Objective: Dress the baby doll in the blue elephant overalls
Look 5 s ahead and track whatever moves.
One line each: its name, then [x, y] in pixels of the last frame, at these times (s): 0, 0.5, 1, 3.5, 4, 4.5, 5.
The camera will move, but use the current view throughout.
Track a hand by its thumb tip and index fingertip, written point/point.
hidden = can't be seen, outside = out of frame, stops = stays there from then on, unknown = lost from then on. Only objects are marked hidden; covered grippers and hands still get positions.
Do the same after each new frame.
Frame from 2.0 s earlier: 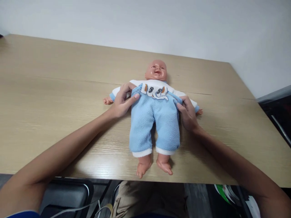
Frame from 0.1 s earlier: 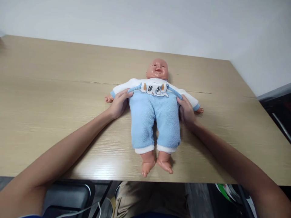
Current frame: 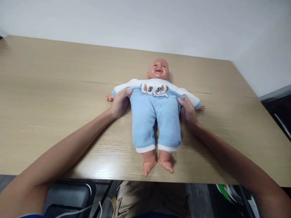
right hand: [177, 99]/[180, 104] [171, 76]/[173, 80] [135, 88]/[126, 87] [149, 74]/[153, 79] [157, 81]/[167, 88] [185, 108]/[187, 96] [192, 105]/[203, 94]

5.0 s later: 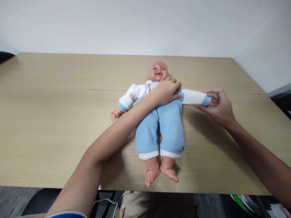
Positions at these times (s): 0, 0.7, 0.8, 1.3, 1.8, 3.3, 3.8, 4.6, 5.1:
left hand: [177, 95]/[178, 91] [187, 100]/[186, 99] [185, 100]/[185, 100] [185, 97]/[183, 96] [186, 88]/[177, 91] [175, 88]/[175, 83] [169, 86]/[174, 82] [175, 87]/[175, 87] [174, 86]/[171, 87]
right hand: [194, 107]/[205, 94] [177, 96]/[188, 76] [175, 101]/[184, 79] [181, 103]/[178, 99] [182, 93]/[180, 100] unknown

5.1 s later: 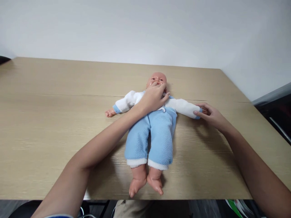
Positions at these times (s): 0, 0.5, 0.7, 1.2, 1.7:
left hand: [168, 93]/[165, 94] [146, 98]/[144, 95] [135, 105]/[135, 105] [137, 104]/[133, 108] [136, 102]/[135, 100]
right hand: [192, 111]/[193, 107] [176, 116]/[176, 110] [168, 112]/[171, 116] [171, 110]/[173, 112] [186, 115]/[187, 105]

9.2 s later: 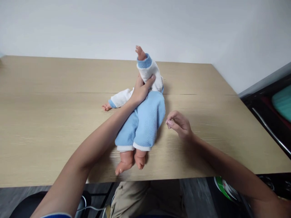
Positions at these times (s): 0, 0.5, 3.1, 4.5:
baby doll in white shirt: [145, 108] [150, 108] [151, 116] [151, 116]
blue elephant overalls: [143, 117] [149, 116] [150, 125] [150, 125]
left hand: [156, 74]/[155, 75] [172, 96]/[174, 89] [163, 211]/outside [165, 201]/[150, 192]
right hand: [168, 121]/[166, 124] [175, 149]/[174, 157] unknown

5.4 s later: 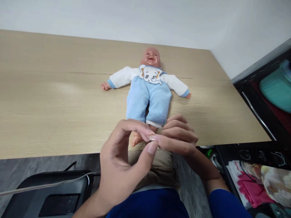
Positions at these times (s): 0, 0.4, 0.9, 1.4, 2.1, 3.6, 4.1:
left hand: [155, 137]/[152, 137] [146, 137]/[149, 133] [139, 143]/[146, 142] [138, 138]/[144, 140] [140, 142]/[143, 140] [136, 142]/[138, 141] [122, 160]/[121, 167]
right hand: [160, 127]/[157, 141] [139, 134]/[141, 130] [156, 143]/[155, 150] [152, 138]/[152, 146] [150, 137]/[151, 145] [147, 136]/[150, 140] unknown

